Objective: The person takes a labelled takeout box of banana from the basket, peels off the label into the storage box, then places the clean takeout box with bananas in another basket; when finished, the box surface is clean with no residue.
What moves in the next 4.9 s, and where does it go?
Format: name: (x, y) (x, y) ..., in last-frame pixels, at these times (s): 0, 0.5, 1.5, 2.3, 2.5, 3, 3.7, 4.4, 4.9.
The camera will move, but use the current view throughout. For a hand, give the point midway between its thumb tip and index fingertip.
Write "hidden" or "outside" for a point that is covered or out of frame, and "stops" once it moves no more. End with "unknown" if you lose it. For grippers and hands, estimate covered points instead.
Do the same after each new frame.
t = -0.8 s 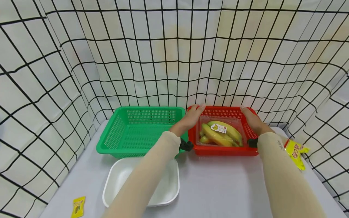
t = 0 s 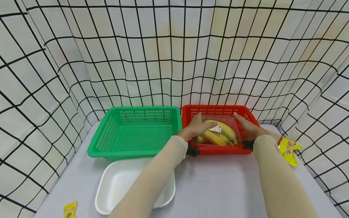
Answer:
clear plastic box of bananas: (216, 132) (217, 132) (218, 132) (219, 131) (219, 129) (220, 125) (221, 124) (222, 125) (224, 132)
white banana label sticker: (216, 128) (216, 127) (217, 128) (218, 126) (218, 125) (218, 121) (220, 118) (220, 119) (221, 126)
left hand: (201, 117) (200, 122) (198, 126) (199, 124) (199, 123) (199, 119) (199, 116) (197, 117) (196, 125)
right hand: (226, 117) (225, 126) (225, 129) (227, 127) (228, 126) (228, 122) (230, 120) (232, 120) (235, 128)

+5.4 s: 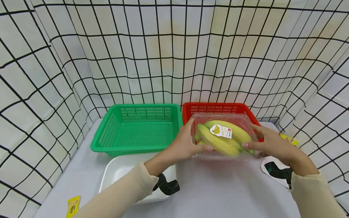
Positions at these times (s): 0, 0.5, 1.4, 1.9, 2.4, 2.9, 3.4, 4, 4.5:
clear plastic box of bananas: (224, 137) (225, 149) (225, 168) (224, 174) (223, 175) (221, 175) stops
white banana label sticker: (221, 131) (222, 143) (224, 163) (221, 169) (220, 170) (218, 170) stops
left hand: (196, 130) (195, 144) (195, 165) (193, 171) stops
right hand: (236, 134) (240, 144) (244, 164) (242, 171) (240, 173) (238, 172) (236, 171) stops

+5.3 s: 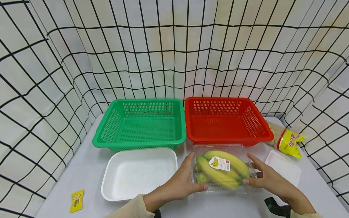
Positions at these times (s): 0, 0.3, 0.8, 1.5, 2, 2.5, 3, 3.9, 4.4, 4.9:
right hand: (237, 166) (238, 159) (232, 151) (220, 160) stops

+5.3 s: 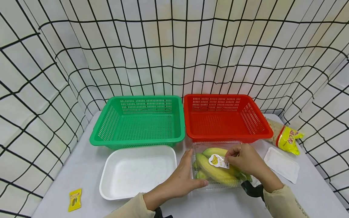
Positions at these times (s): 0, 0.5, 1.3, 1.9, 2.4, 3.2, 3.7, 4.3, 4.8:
white banana label sticker: (219, 161) (219, 161) (219, 161) (219, 161) (218, 161) (218, 161) (217, 161) (216, 161) (212, 161)
right hand: (218, 159) (218, 159) (217, 159) (216, 159) (215, 159) (214, 159) (213, 159) (212, 159) (210, 158)

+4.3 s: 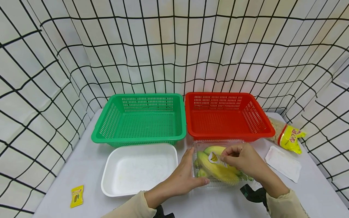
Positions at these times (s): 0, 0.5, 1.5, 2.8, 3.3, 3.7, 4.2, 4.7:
white banana label sticker: (217, 159) (213, 160) (196, 158) (170, 167) (163, 171) (159, 175) (156, 178) (156, 178)
right hand: (213, 157) (211, 156) (194, 156) (170, 166) (165, 170) (161, 173) stops

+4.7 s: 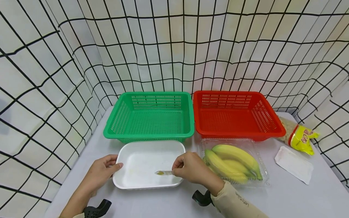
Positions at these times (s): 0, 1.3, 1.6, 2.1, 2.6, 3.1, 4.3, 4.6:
left hand: (116, 160) (117, 160) (117, 160) (116, 160) (115, 155) (131, 146) (200, 166) (201, 165)
right hand: (168, 171) (168, 173) (168, 173) (164, 171) (166, 168) (189, 152) (249, 144) (249, 148)

